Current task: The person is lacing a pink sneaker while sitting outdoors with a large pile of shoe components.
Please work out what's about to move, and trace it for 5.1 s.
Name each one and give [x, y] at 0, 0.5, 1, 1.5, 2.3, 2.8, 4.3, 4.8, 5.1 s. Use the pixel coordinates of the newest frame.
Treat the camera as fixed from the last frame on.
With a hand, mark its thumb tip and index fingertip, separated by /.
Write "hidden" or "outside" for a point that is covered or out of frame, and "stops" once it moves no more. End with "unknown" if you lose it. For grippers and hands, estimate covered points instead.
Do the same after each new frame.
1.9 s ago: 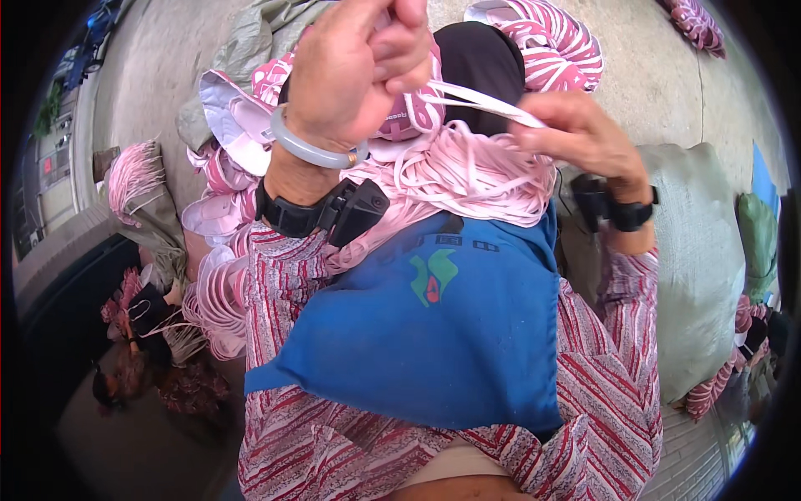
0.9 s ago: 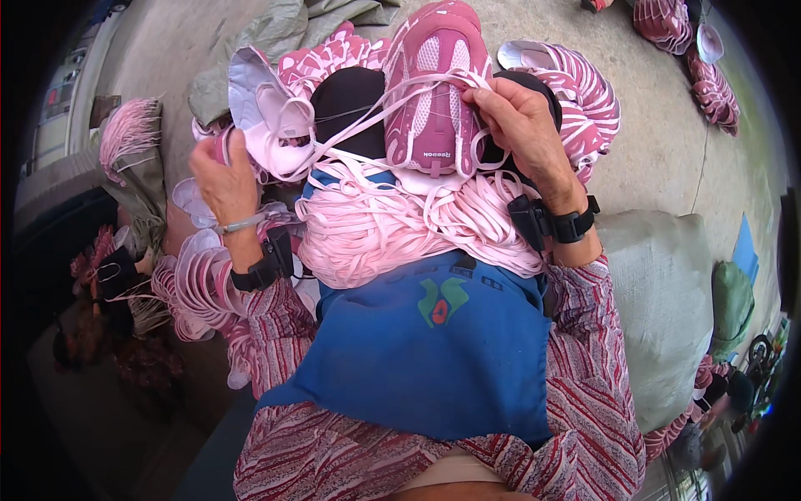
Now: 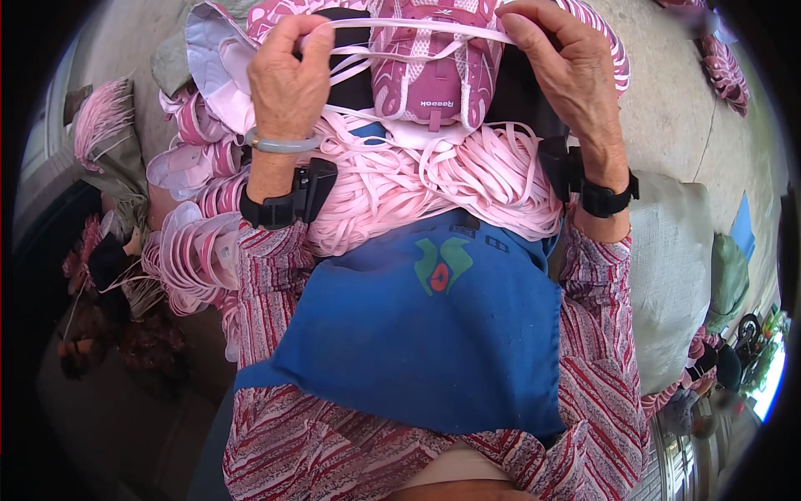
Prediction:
pink shoelace: [419, 25] [415, 30] [340, 68] [384, 46] [432, 38] [427, 40] [403, 48] [365, 57] [273, 80]
left hand: [324, 31]/[323, 29] [437, 27]/outside [206, 41]/[257, 18] [237, 61]/[259, 41] [197, 58]/[208, 24] [366, 73]/[374, 102] [369, 112]/[391, 137] [67, 139]/[84, 98] unknown
right hand: [513, 27]/[508, 13] [443, 21]/[422, 28] [453, 78]/[444, 51] [540, 25]/[534, 30] unknown

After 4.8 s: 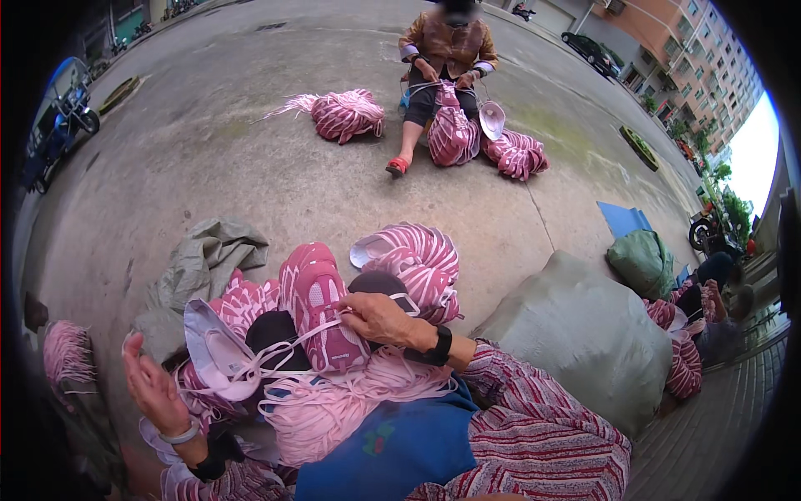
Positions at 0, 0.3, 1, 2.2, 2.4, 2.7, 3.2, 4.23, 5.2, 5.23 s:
pink shoelace: [300, 338] [268, 353] [317, 326] [316, 326] [319, 325] [330, 322] [323, 293] [317, 297] stops
pink sneaker upper: [322, 307] [322, 307] [322, 307] [322, 307] [322, 307] [322, 307] [322, 307] [331, 322] stops
left hand: [127, 354]/[137, 334] [65, 369]/[67, 344] [291, 331]/[294, 325] [271, 341]/[274, 325] [297, 338]/[301, 329] [326, 332]/[314, 325] [304, 301]/[299, 297] [324, 319]/[314, 323] stops
right hand: [347, 318]/[342, 306] [346, 327]/[339, 311] [352, 311]/[348, 303] [360, 297]/[358, 291] [349, 306]/[346, 299] [353, 313]/[350, 304] [347, 298]/[345, 292] [344, 316]/[344, 309] [340, 314]/[337, 308] [339, 313]/[336, 307]

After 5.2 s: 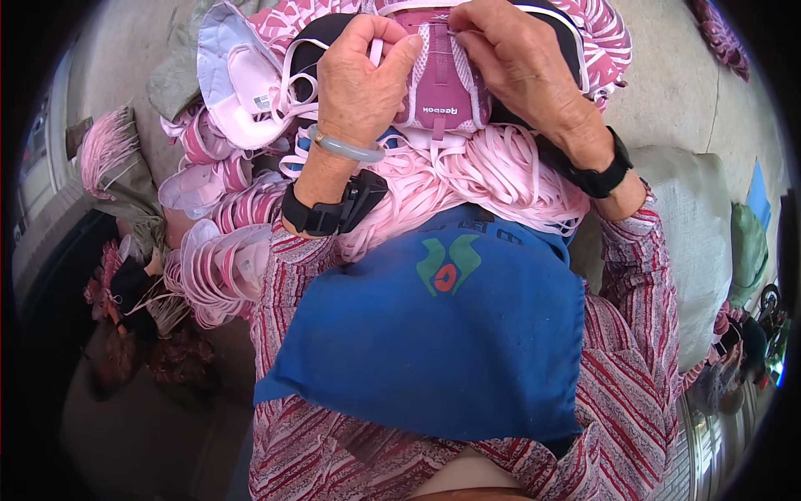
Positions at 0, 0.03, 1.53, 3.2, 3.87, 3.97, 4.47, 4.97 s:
pink shoelace: [419, 5] [420, 4] [406, 11] [308, 93] [377, 47] [400, 43] [399, 49] [432, 34]
pink sneaker upper: [438, 56] [437, 54] [415, 24] [428, 43] [424, 52] stops
left hand: [425, 40]/[410, 40] [425, 40]/[410, 40] [357, 48]/[381, 41] [97, 387]/[95, 382] [96, 367]/[94, 360] [92, 360]/[90, 353] [101, 187]/[102, 158] [390, 45]/[378, 36]
right hand: [465, 36]/[463, 26] [463, 34]/[461, 23] [421, 55]/[409, 57] [473, 43]/[473, 24] outside unknown

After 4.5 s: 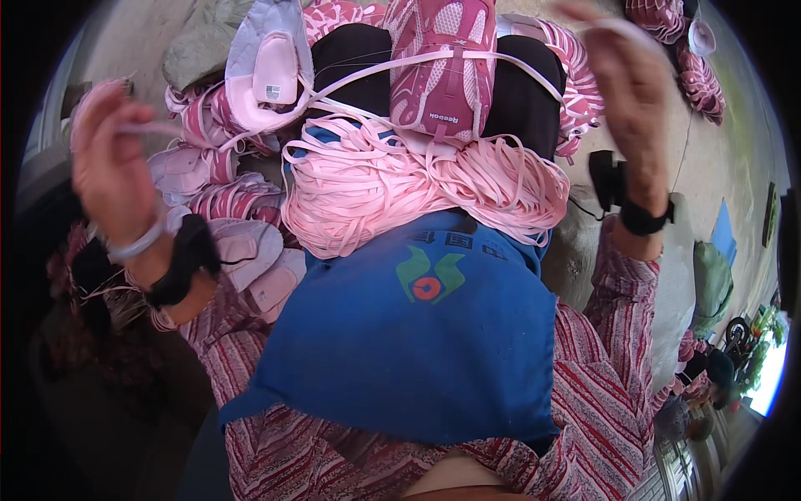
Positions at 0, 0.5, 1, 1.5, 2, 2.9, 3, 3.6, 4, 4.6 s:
pink shoelace: [432, 55] [445, 56] [446, 55] [446, 53] [449, 51] [453, 48] [456, 49] [451, 48] [447, 45] [454, 49]
left hand: [105, 123]/[115, 95] [407, 59]/[397, 49] [414, 66]/[397, 64] [419, 49]/[402, 50] [413, 40]/[399, 41] [415, 29]/[405, 35] [419, 21]/[410, 25] [403, 64]/[408, 62] [406, 53]/[398, 46] [423, 39]/[416, 32]
right hand: [607, 67]/[598, 44] [548, 131]/[543, 121] [523, 53]/[539, 49] [535, 45]/[535, 43] [542, 101]/[543, 84] [534, 45]/[537, 39] [536, 42]/[541, 33] [525, 111]/[520, 95] [489, 76]/[494, 76] [503, 38]/[503, 27]

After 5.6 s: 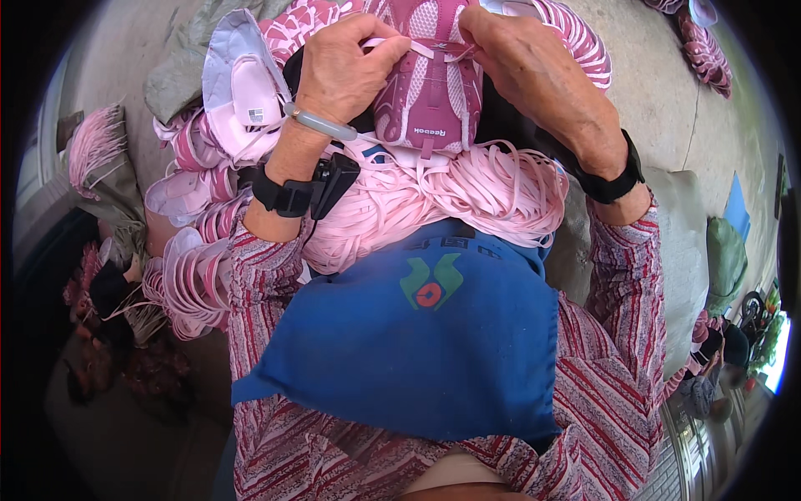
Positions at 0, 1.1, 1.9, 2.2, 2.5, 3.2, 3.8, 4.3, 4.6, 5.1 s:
pink shoelace: [432, 54] [436, 48] [456, 49] [458, 55] [455, 63] [457, 68] [458, 68] [450, 63] [423, 50] [422, 47]
pink sneaker upper: [429, 70] [438, 52] [435, 30] [440, 32] [440, 39] [440, 41] [442, 41] [443, 39] [435, 33] [430, 33]
left hand: [408, 39]/[398, 36] [424, 60]/[422, 35] [457, 63]/[453, 55] [458, 67]/[446, 64] [457, 78]/[444, 73] [456, 80]/[441, 76] [457, 85]/[447, 78] [442, 81]/[435, 78] [426, 84]/[420, 74] [411, 76]/[398, 39]
right hand: [477, 46]/[477, 34] [467, 72]/[473, 54] [486, 68]/[473, 51] [489, 67]/[475, 52] [489, 76]/[477, 61] [490, 80]/[479, 63] [492, 88]/[478, 72] [486, 93]/[480, 61] [456, 83]/[441, 63] [436, 76]/[447, 74]

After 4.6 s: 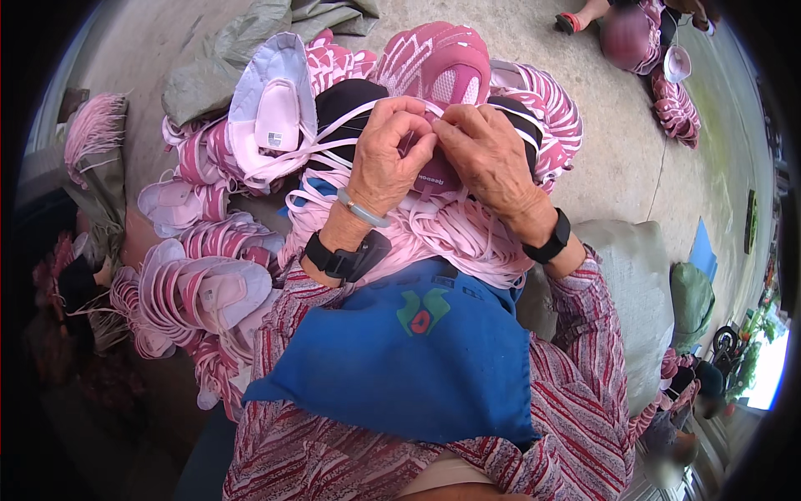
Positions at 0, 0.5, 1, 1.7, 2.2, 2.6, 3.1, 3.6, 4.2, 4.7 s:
pink shoelace: [433, 109] [432, 106] [431, 102] [427, 97] [424, 88] [419, 101] [407, 108] [400, 214] [514, 213] [416, 162]
pink sneaker upper: [443, 95] [438, 95] [435, 95] [433, 92] [425, 94] [421, 111] [419, 115] [427, 110] stops
left hand: [430, 138]/[427, 129] [418, 129]/[414, 96] [411, 116]/[413, 89] [413, 106]/[418, 87] [411, 93]/[414, 75] [402, 106]/[406, 91] [414, 105]/[411, 97] [444, 134]/[459, 159] [475, 268]/[472, 282] [442, 183]/[449, 209]
right hand: [456, 140]/[448, 121] [440, 132]/[449, 132] [436, 116]/[450, 117] [432, 110]/[447, 110] [428, 99]/[445, 107] [422, 114]/[438, 119] [423, 113]/[435, 109] [388, 336]/[402, 331] [568, 295]/[536, 297] [489, 210]/[462, 210]

